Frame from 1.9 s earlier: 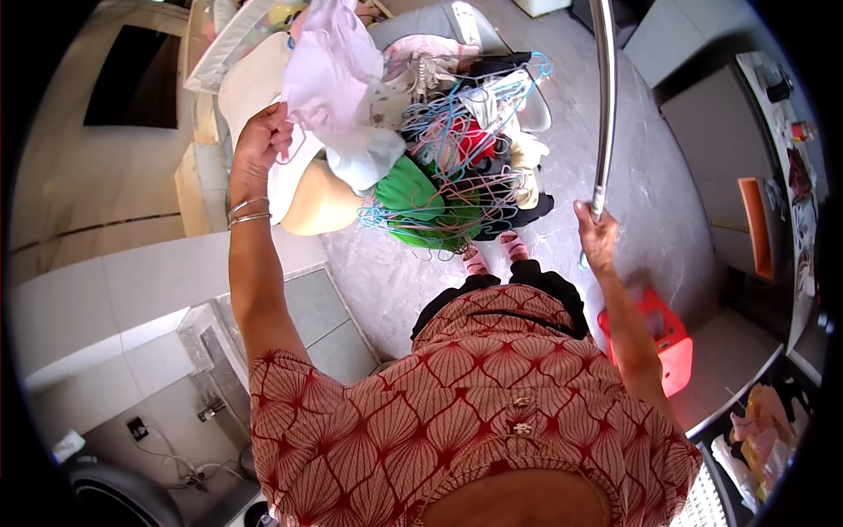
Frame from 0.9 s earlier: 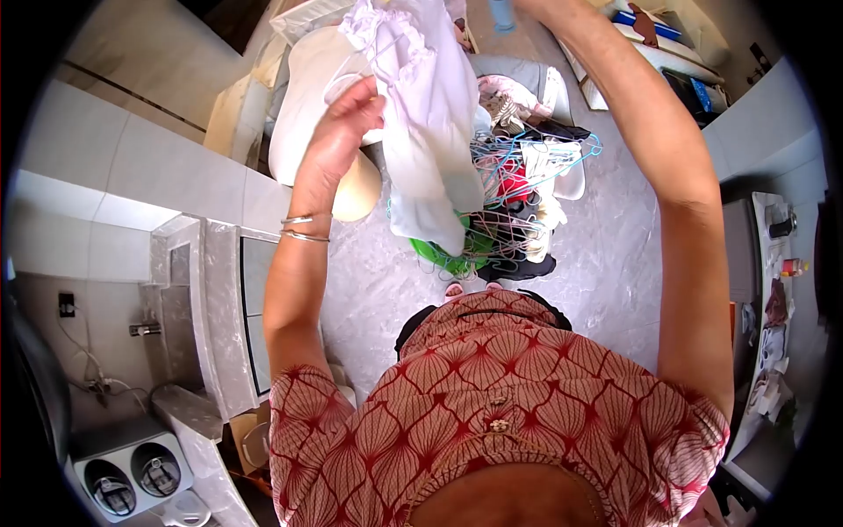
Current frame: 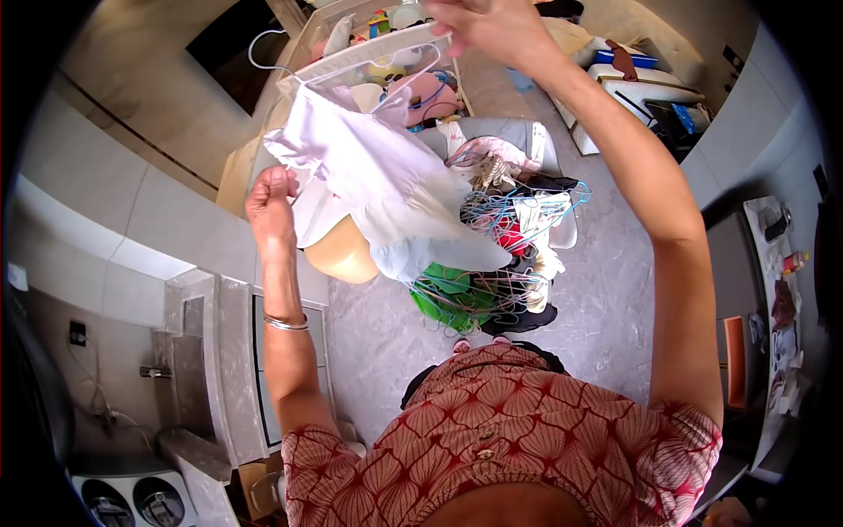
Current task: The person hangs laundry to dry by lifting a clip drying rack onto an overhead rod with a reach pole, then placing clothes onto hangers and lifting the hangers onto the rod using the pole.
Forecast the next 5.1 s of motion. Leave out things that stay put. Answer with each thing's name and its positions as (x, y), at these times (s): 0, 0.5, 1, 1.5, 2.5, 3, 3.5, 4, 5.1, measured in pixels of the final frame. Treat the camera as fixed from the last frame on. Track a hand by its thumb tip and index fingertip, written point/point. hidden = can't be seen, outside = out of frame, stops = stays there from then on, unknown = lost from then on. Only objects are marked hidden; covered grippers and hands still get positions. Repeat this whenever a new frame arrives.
metal reach pole with blue fork: (518, 76) (440, 45) (410, 54) (461, 58) (398, 42) (365, 36) (331, 48) (320, 44) (254, 68)
pale pink child's dress on a white hanger: (389, 184) (337, 191) (362, 195) (369, 192) (370, 199) (357, 186) (350, 199) (361, 201) (359, 205)
left hand: (280, 167)/(290, 173) (246, 169)/(243, 177) (243, 182)/(253, 190) (245, 218)/(256, 228) (256, 221)/(268, 227) (254, 225)/(263, 227) (254, 225)/(268, 234) (265, 221)/(276, 225) (264, 219)/(276, 225)
right hand: (429, 7)/(437, 21) (426, 103)/(426, 88) (404, 118)/(403, 110) (431, 95)/(410, 79) (392, 85)/(389, 72) (361, 79)/(362, 64) (349, 103)/(352, 88) (347, 103)/(353, 90) (339, 103)/(341, 89)

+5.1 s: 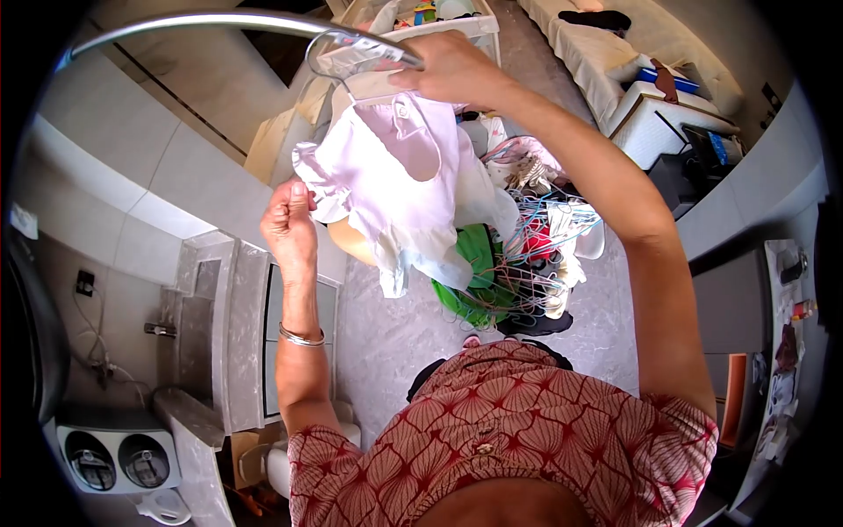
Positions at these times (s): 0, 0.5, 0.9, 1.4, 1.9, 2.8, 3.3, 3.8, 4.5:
metal reach pole with blue fork: (310, 29) (402, 16) (351, 29) (410, 29) (415, 38) (461, 17) (456, 27) (448, 25) (435, 17)
pale pink child's dress on a white hanger: (402, 184) (388, 180) (398, 190) (364, 202) (376, 202) (397, 206) (392, 205) (389, 211) (387, 223)
left hand: (299, 186)/(311, 193) (280, 199)/(291, 204) (289, 199)/(297, 206) (275, 203)/(288, 207) (287, 199)/(296, 192) (313, 176)/(325, 167) (325, 193)/(327, 170) (290, 215)/(291, 195) (302, 230)/(310, 216)
right hand: (396, 77)/(397, 64) (416, 78)/(413, 75) (413, 97)/(411, 77) (411, 87)/(412, 83) (406, 97)/(407, 99) (436, 98)/(433, 95) (430, 103)/(430, 102) (422, 102)/(423, 105) (417, 112)/(417, 115)

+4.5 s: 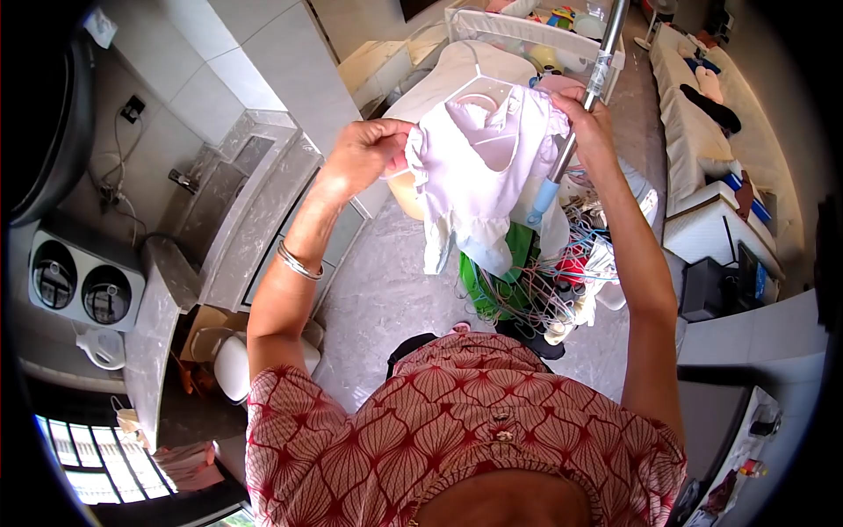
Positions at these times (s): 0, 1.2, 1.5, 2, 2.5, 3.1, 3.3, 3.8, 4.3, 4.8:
metal reach pole with blue fork: (614, 29) (602, 47) (589, 38) (423, 42) (306, 198) (220, 237) (188, 229) (126, 146) (96, 89) (96, 56)
pale pink child's dress on a white hanger: (481, 178) (481, 173) (455, 168) (316, 171) (203, 233) (150, 248) (137, 240) (77, 172) hidden hidden
left hand: (397, 141)/(412, 133) (378, 159)/(389, 169) (343, 157)/(352, 162) (193, 190)/(209, 190) (118, 248)/(134, 246) (86, 270)/(99, 269) (69, 263)/(81, 260) (80, 252)/(70, 240) (106, 92)/(120, 85) (100, 54)/(111, 49)
right hand: (555, 97)/(553, 99) (546, 101)/(545, 102) (528, 98)/(527, 94) (484, 205)/(487, 200) (439, 311)/(445, 311) (342, 327)/(333, 325) (308, 325)/(302, 324) (220, 250)/(226, 246) (179, 164)/(179, 145) (200, 126)/(207, 116)

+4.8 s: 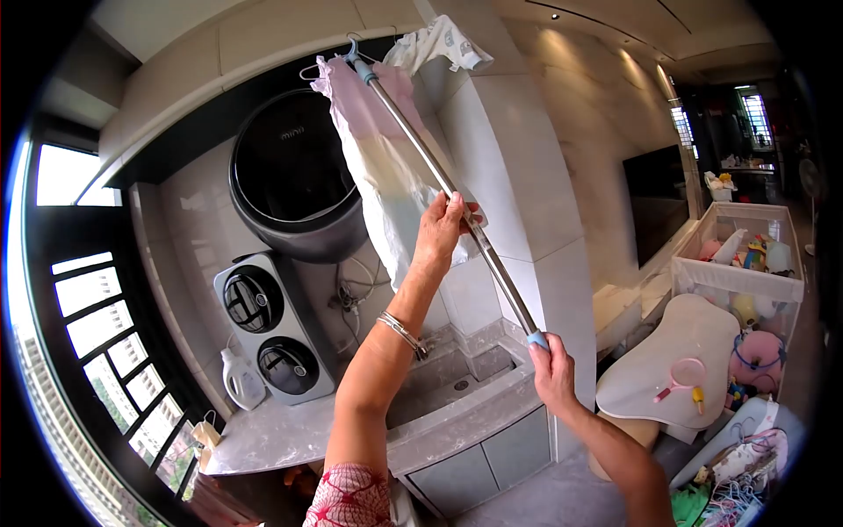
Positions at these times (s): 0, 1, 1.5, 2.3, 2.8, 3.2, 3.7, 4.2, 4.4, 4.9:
metal reach pole with blue fork: (450, 191) (413, 129) (432, 146) (465, 157) (474, 165) (483, 187) (481, 187) (486, 179) (499, 180) (468, 174)
pale pink child's dress on a white hanger: (389, 165) (357, 119) (361, 130) (403, 141) (418, 137) (405, 140) (392, 147) (379, 147) (379, 145) (384, 154)
left hand: (456, 195)/(463, 197) (345, 175)/(319, 185) (354, 200)/(317, 210) (372, 217)/(372, 207) (388, 211)/(390, 202) (376, 218)/(378, 209) (355, 224)/(356, 214) (335, 222)/(337, 215) (329, 222)/(331, 215) (335, 229)/(338, 222)
right hand: (534, 347)/(538, 338) (474, 219)/(465, 239) (494, 239)/(479, 259) (515, 257)/(515, 271) (528, 259)/(527, 274) (542, 293)/(533, 313) (542, 287)/(536, 305) (538, 281)/(550, 268) (555, 294)/(566, 280) (512, 272)/(519, 272)

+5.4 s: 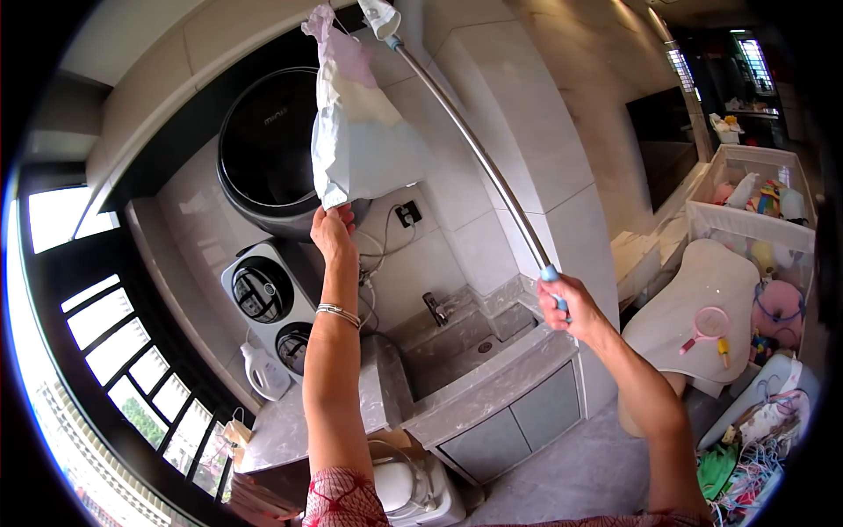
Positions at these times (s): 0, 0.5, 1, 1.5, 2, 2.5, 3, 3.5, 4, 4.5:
metal reach pole with blue fork: (477, 148) (528, 364) (636, 471) hidden hidden hidden hidden hidden hidden hidden
pale pink child's dress on a white hanger: (356, 119) (393, 143) stops
cream printed baby garment on a hanger: hidden (766, 419) (766, 419) (766, 419) (766, 419) (766, 419) (766, 419) (787, 391) (800, 348) hidden
bunch of hangers with small pink and yellow garments: hidden hidden hidden hidden hidden hidden hidden (799, 377) (795, 344) hidden
left hand: (331, 206)/(336, 200) (509, 337)/(537, 342) (646, 525)/(660, 518) outside (762, 471)/(758, 472) (768, 406)/(758, 399) (770, 405)/(765, 397) (782, 365)/(781, 360) (790, 280)/(781, 276) (802, 279)/(794, 287)
right hand: (544, 288)/(548, 292) (574, 459)/(583, 458) outside unknown

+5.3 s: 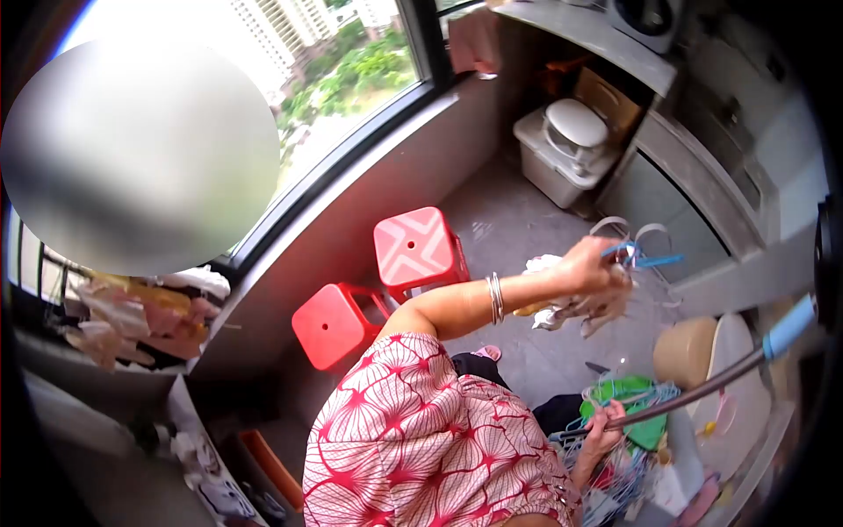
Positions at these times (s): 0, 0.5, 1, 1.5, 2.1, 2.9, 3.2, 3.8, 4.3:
metal reach pole with blue fork: (705, 389) (560, 109) (544, 56) (513, 19) (518, 1) (534, 8) (519, 14) (525, 25) (528, 50)
cream printed baby garment on a hanger: (590, 303) (500, 264) (537, 167) (526, 109) (502, 100) (493, 59) (489, 56) (483, 68) (471, 69)
bunch of hangers with small pink and yellow garments: (551, 290) (439, 229) (489, 143) (500, 72) (481, 64) (449, 80) (466, 69) (470, 88) (459, 91)
left hand: (624, 283)/(624, 261) (531, 220)/(522, 206) (542, 124)/(534, 120) (529, 72)/(530, 77) (490, 61)/(487, 65) (437, 49)/(437, 52) (442, 37)/(448, 44) (437, 52)/(444, 59) (417, 50)/(426, 58)
right hand: (604, 408)/(603, 406) (552, 214)/(557, 200) (554, 131)/(554, 124) (534, 77)/(532, 72) (518, 68)/(520, 66) (513, 28)/(513, 31) (507, 30)/(508, 33) (517, 37)/(515, 39) (528, 69)/(525, 72)

